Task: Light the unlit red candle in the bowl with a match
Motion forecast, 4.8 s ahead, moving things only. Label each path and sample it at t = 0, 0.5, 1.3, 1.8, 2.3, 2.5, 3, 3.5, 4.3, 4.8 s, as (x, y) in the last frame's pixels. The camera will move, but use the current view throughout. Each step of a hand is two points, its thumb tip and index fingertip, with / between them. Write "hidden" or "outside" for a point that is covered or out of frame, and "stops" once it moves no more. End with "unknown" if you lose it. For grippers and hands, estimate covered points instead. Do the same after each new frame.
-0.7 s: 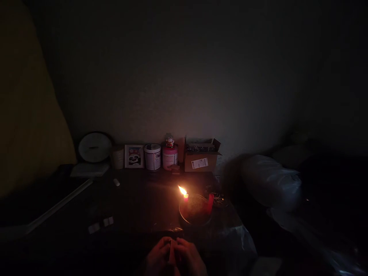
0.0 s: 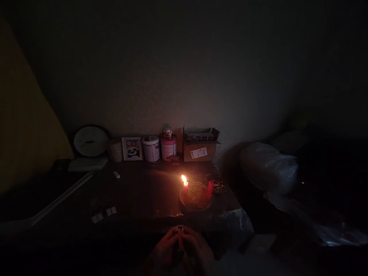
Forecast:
small matchbox: (181, 240) (180, 247) (177, 256) (176, 256) (176, 245) (178, 244) (181, 242) (183, 242) stops
right hand: (181, 250)/(178, 236) (187, 241)/(182, 243) (187, 249)/(185, 252) (188, 248)/(186, 254) (196, 239)/(189, 239) (196, 241)/(189, 238) (195, 244)/(187, 240) (196, 241)/(188, 238) (197, 242)/(190, 238) (195, 242)/(190, 241)

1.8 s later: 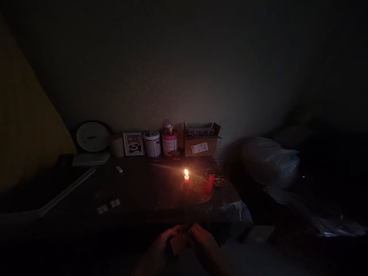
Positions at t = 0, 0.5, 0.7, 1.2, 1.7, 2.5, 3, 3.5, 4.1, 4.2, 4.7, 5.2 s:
small matchbox: (178, 244) (178, 235) (180, 233) (183, 232) (185, 231) (187, 232) (187, 233) (189, 231) (190, 234) (190, 234) (189, 235) (188, 230)
left hand: (180, 231)/(187, 229) (176, 228)/(183, 220) (175, 225)/(183, 216) (176, 229)/(185, 217) (180, 231)/(186, 216) (183, 234)/(187, 217) (185, 232)/(189, 220) (186, 234)/(190, 222) (190, 236)/(192, 226) (191, 236)/(192, 227) (190, 233)/(192, 229) (188, 231)/(190, 224)
right hand: (190, 237)/(188, 243) (197, 229)/(190, 229) (197, 231)/(190, 228) (196, 233)/(188, 230) (197, 231)/(190, 228) (198, 232)/(191, 228) (196, 232)/(191, 230) (196, 223)/(194, 223) (198, 228)/(193, 227) (197, 229)/(192, 228) (192, 230)/(190, 232) (202, 218)/(199, 216)

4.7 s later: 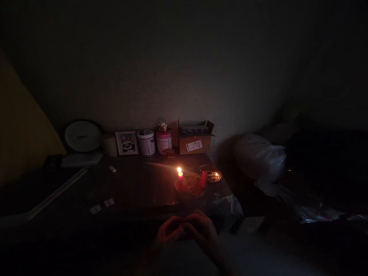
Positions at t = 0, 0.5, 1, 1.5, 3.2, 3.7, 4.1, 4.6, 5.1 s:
small matchbox: (183, 228) (182, 223) (183, 217) (186, 218) (156, 229) (155, 230) (155, 229) stops
wooden match: hidden hidden (193, 210) hidden (225, 197) (223, 198) (222, 195) (218, 177) (212, 172)
left hand: (184, 226)/(186, 222) (182, 224)/(184, 218) (182, 215)/(184, 212) (185, 214)/(187, 213) (155, 224)/(155, 221) (153, 225)/(154, 222) stops
right hand: (186, 223)/(184, 225) (195, 211)/(193, 210) (200, 213)/(195, 211) (200, 216)/(195, 214) (233, 201)/(230, 197) (231, 200)/(228, 198) (229, 196)/(226, 194) (226, 181)/(224, 181) (220, 174)/(216, 175)

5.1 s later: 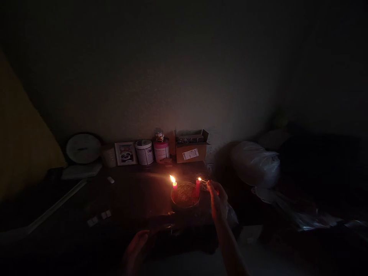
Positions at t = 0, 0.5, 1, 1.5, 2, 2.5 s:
wooden match: (204, 181) (201, 181) (201, 181) (203, 180) (199, 181) (211, 180)
right hand: (210, 183)/(208, 184) (207, 182)/(206, 183) (207, 184)/(205, 184) (209, 182)/(208, 182) (203, 183)/(202, 183) (217, 182)/(216, 182)

